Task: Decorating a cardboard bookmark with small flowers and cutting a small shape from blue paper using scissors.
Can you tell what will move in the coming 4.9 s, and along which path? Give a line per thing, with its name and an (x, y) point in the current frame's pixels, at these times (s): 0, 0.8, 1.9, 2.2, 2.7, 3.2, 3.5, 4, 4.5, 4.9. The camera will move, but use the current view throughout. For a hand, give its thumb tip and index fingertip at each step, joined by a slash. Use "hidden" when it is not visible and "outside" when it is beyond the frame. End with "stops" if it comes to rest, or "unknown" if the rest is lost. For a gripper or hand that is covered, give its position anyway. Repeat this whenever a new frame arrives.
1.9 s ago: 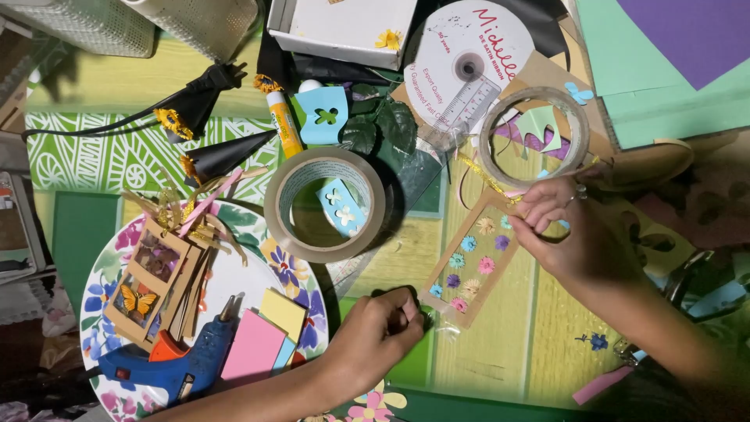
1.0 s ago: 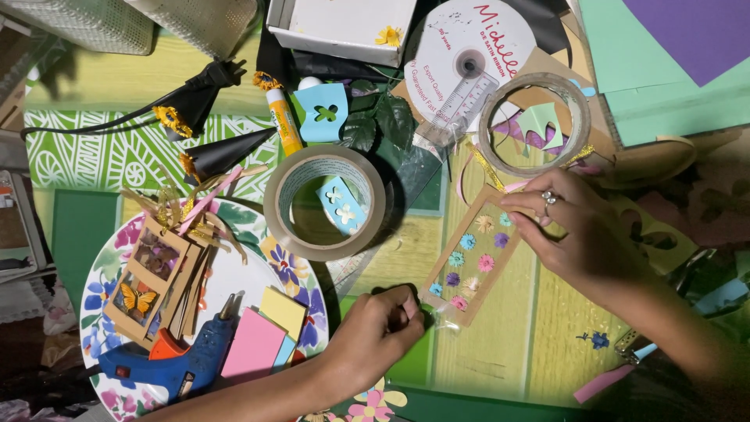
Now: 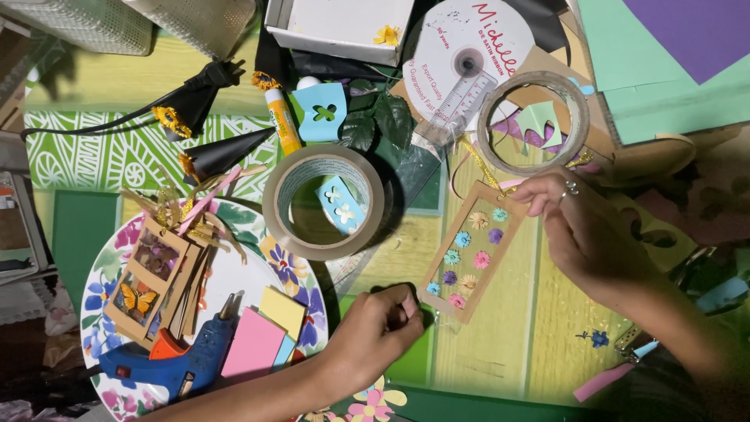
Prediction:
right hand: (556, 205)/(523, 200) (561, 215)/(525, 210) (556, 240)/(493, 239) (518, 247)/(464, 234) (508, 247)/(457, 232) (516, 221)/(468, 212) (519, 222)/(465, 209) (489, 272)/(443, 257) (485, 280)/(433, 261) (478, 280)/(431, 270)

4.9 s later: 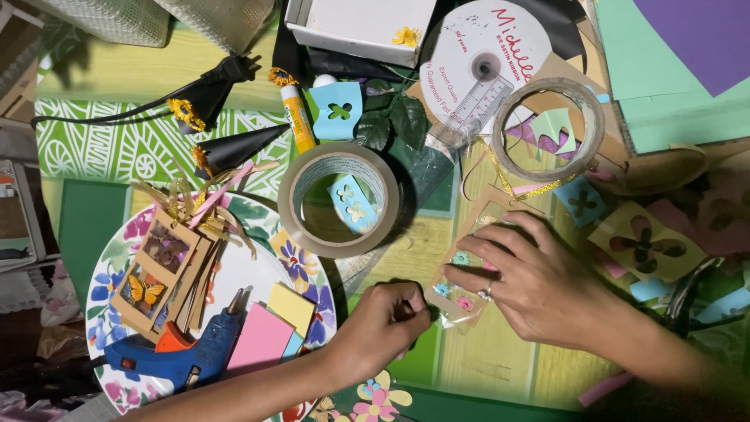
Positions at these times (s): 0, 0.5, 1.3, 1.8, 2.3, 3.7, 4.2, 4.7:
right hand: (492, 281)/(446, 270) (549, 278)/(489, 282) (547, 284)/(497, 285) (539, 264)/(504, 262) (527, 292)/(504, 301) (508, 321)/(493, 323) (494, 317)/(453, 303) (488, 319)/(432, 296)

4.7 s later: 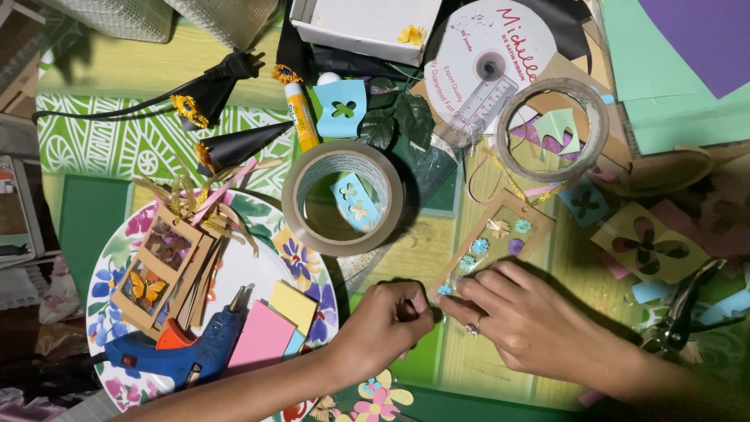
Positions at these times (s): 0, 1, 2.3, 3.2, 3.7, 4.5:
cardboard bookmark with small flowers: (489, 258) (491, 302) (497, 333) (492, 335) (490, 331) (494, 365)
left hand: (431, 315)/(417, 330) (448, 414)/(421, 407) (449, 339)/(482, 288) outside/(472, 385) (461, 415)/(479, 387) outside/(457, 373)
right hand: (491, 318)/(435, 294) (594, 243)/(565, 239) (563, 311)/(512, 275) outside/(518, 386) outside/(502, 389) (519, 394)/(523, 361)

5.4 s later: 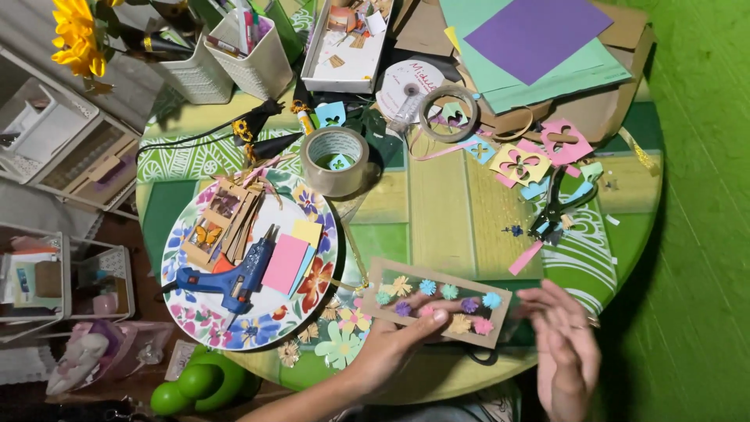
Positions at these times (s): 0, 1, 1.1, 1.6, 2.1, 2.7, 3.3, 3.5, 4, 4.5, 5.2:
cardboard bookmark with small flowers: (436, 304) (425, 288) (423, 289) (428, 302) (402, 287) (381, 277) (373, 275) (379, 276) (393, 284) (393, 282) (404, 276)
black-handled scissors: (469, 349) (469, 349) (469, 349) (469, 349) (469, 349) (463, 323) (512, 341) (496, 343) (492, 336) (490, 333) (485, 339)
left hand: (444, 315)/(461, 306) (461, 311)/(461, 317) (460, 308)/(461, 308) (440, 323)/(456, 326) (450, 311)/(445, 309) (432, 290)/(429, 278) (423, 284)/(416, 274) (430, 286)/(424, 275) (445, 295)/(441, 283) (448, 292)/(441, 280) (460, 286)/(456, 273)
right hand: (549, 335)/(543, 287) (476, 318)/(478, 304) (472, 316)/(476, 316) (487, 334)/(492, 320) (492, 304)/(486, 279) (470, 334)/(471, 301) (506, 362)/(508, 328) (484, 372)/(509, 339) (499, 355)/(504, 323) (488, 363)/(506, 329) (483, 368)/(469, 328)

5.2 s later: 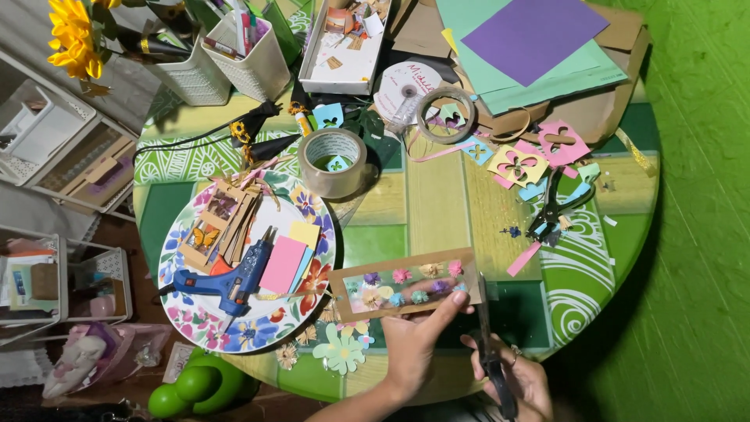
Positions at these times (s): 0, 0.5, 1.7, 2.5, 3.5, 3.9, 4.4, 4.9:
cardboard bookmark with small flowers: (405, 285) (407, 285) (426, 273) (397, 191) (393, 129) (399, 159) (404, 191) (414, 215)
black-handled scissors: (489, 349) (486, 346) (486, 321) (481, 224) (494, 241) stops
left hand: (464, 296)/(460, 282) (463, 295)/(459, 281) (475, 288)/(473, 284) (420, 236)/(420, 222) (386, 190)/(391, 188) (345, 176)/(385, 162) (400, 198)/(396, 187) (351, 182)/(350, 157)
right hand: (488, 381)/(472, 337) (481, 376)/(471, 340) (475, 344)/(468, 343) (461, 225)/(461, 212) (416, 190)/(414, 187) (415, 213)/(415, 211) (452, 127)/(426, 147) (434, 163)/(431, 146)

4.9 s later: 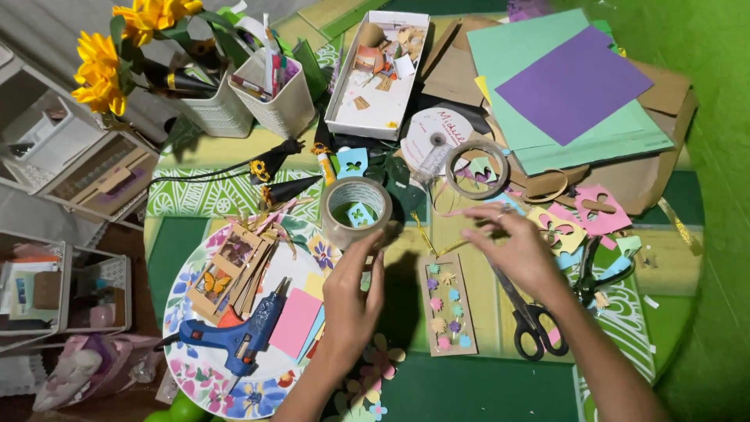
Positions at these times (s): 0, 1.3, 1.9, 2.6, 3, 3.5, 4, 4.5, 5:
cardboard bookmark with small flowers: (448, 304) (448, 289) (470, 285) (483, 274) (483, 274) (485, 272) (483, 272) (473, 276) (442, 250)
left hand: (380, 257)/(382, 231) (481, 355)/(461, 299) (435, 293)/(442, 270) (453, 316)/(465, 325) (458, 325)/(469, 321) (449, 326)/(473, 312) (457, 321)/(465, 321) (460, 327)/(458, 321) (443, 303)/(447, 289)
right hand: (467, 235)/(464, 214) (463, 258)/(460, 254) (503, 248)/(500, 236) (518, 232)/(514, 219) (518, 231)/(514, 220) (521, 229)/(517, 217) (519, 228)/(515, 219) (516, 238)/(510, 223) (467, 298)/(455, 281)

